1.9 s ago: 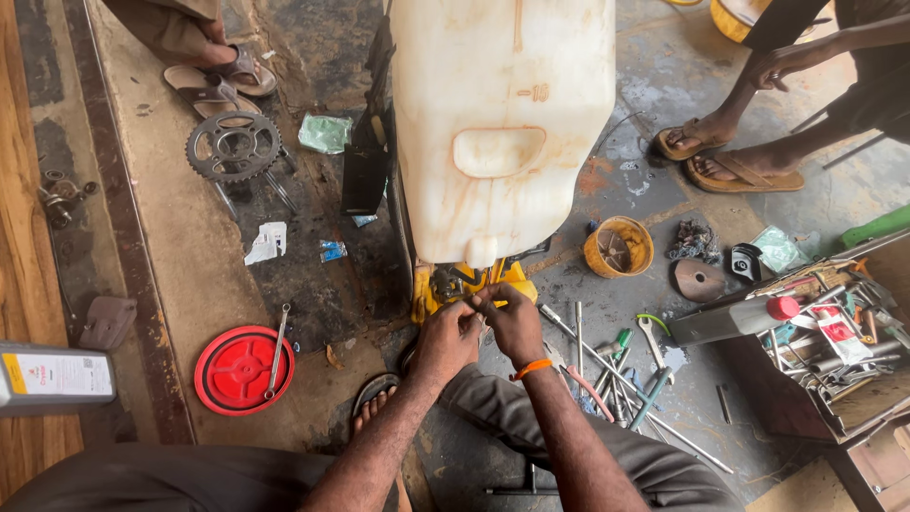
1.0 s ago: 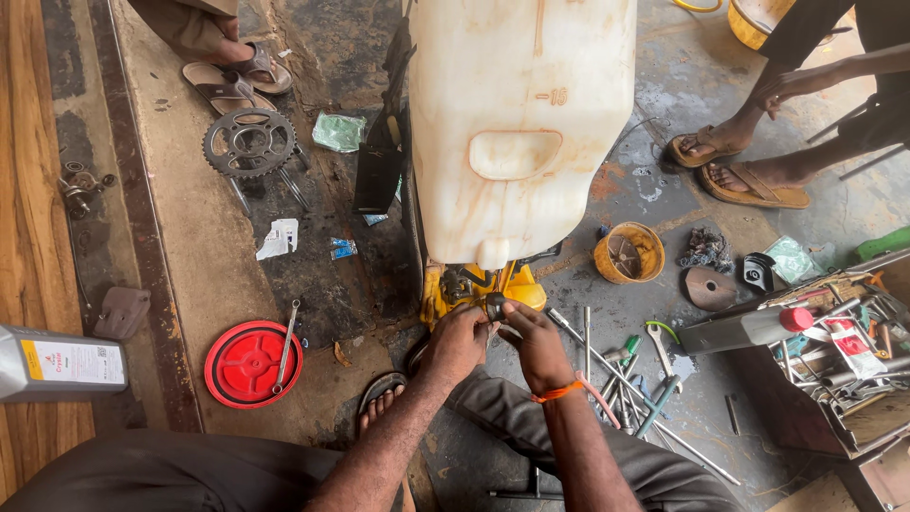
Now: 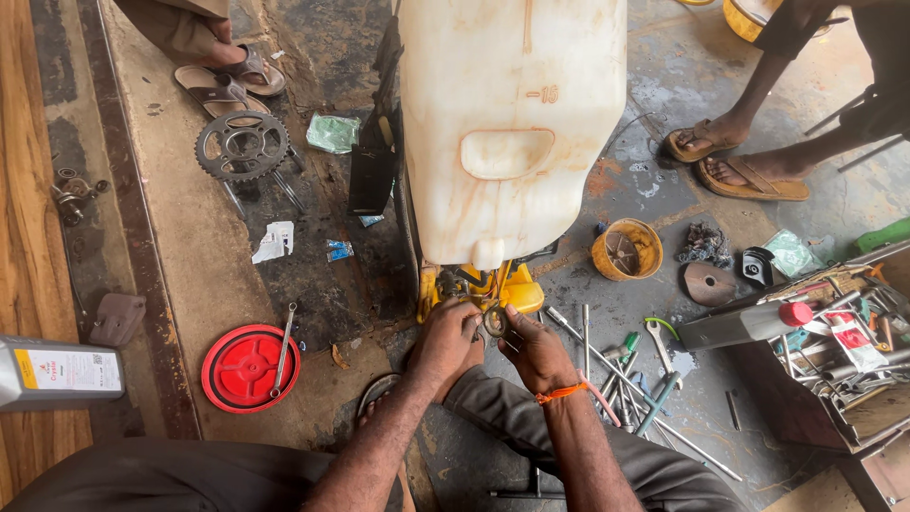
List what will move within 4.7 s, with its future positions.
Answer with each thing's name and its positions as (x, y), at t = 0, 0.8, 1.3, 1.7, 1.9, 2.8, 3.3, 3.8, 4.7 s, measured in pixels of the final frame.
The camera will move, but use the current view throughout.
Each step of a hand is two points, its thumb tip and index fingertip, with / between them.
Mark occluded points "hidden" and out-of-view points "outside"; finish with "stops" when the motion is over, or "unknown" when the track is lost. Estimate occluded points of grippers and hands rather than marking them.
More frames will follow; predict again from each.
roll of black electrical tape: (495, 321) (476, 330) (487, 305) (495, 310) (477, 301) (486, 305) (481, 302) (488, 329) (503, 325)
left hand: (478, 323)/(478, 318) (480, 309)/(472, 321) (474, 322)/(474, 316) (483, 310)/(478, 318) (480, 309)/(480, 313) (480, 328)/(481, 321) (479, 303)/(475, 321) (488, 316)/(483, 313) (492, 313)/(492, 304)
right hand: (512, 308)/(501, 310) (486, 325)/(480, 321) (499, 309)/(487, 304) (500, 296)/(502, 297) (501, 317)/(488, 305) (484, 298)/(488, 303) (500, 313)/(486, 305) (498, 324)/(502, 326) (508, 323)/(507, 325)

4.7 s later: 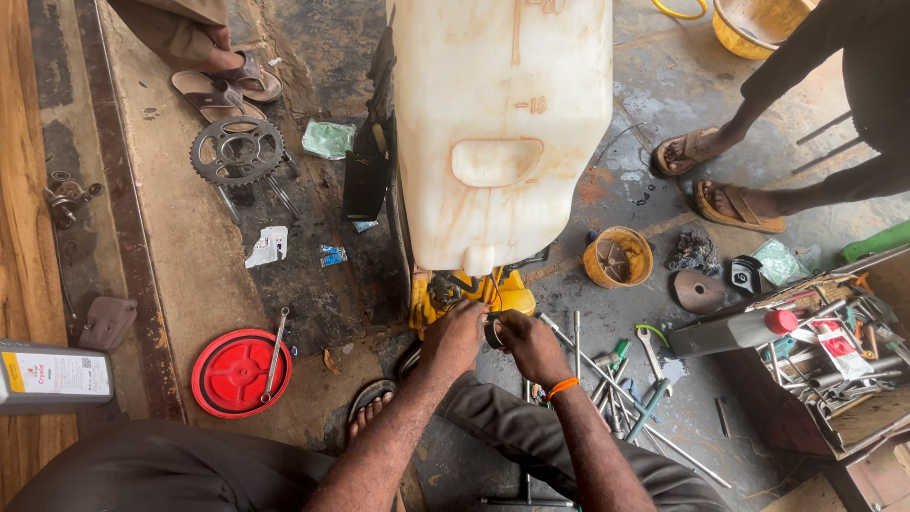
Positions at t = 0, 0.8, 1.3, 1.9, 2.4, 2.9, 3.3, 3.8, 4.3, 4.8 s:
roll of black electrical tape: (495, 331) (500, 344) (580, 382) (556, 377) (552, 383) (535, 412) (513, 350) (474, 336) (475, 335) (483, 303)
left hand: (484, 319)/(484, 310) (484, 322)/(487, 313) (492, 325)/(491, 311) (484, 317)/(489, 316) (478, 318)/(464, 305) (469, 306)/(456, 299) (480, 310)/(477, 314) (471, 312)/(470, 324) (472, 314)/(470, 312) (480, 319)/(478, 318)
right hand: (500, 329)/(499, 331) (502, 352)/(489, 338) (575, 374)/(571, 374) (559, 373)/(556, 375) (555, 381)/(563, 379) (524, 419)/(526, 410) (523, 367)/(516, 364) (489, 330)/(484, 331) (494, 332)/(490, 327) (489, 314)/(486, 304)

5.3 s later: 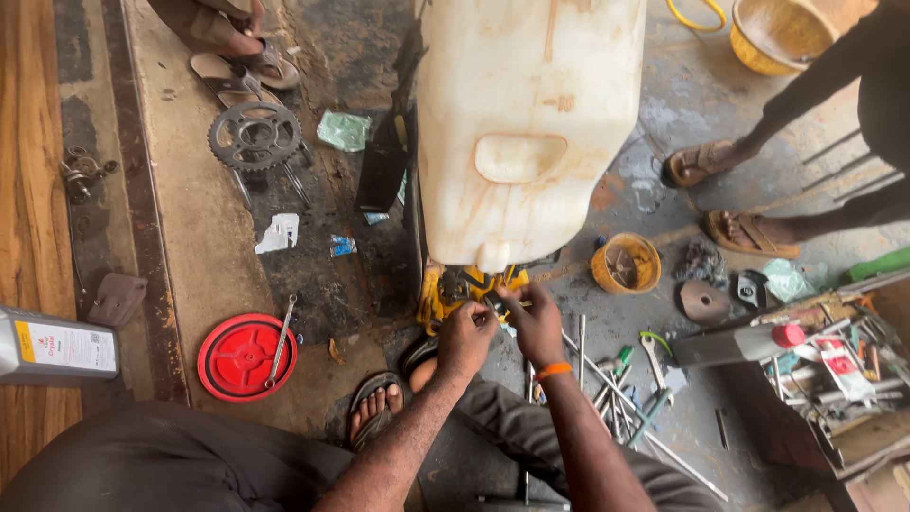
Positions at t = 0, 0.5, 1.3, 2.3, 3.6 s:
roll of black electrical tape: (496, 303) (495, 306) (502, 329) (495, 303) (502, 316)
right hand: (502, 294)/(515, 303) (502, 321)/(498, 317) (507, 339)/(505, 335) (511, 318)/(500, 312) (508, 318)/(506, 317)

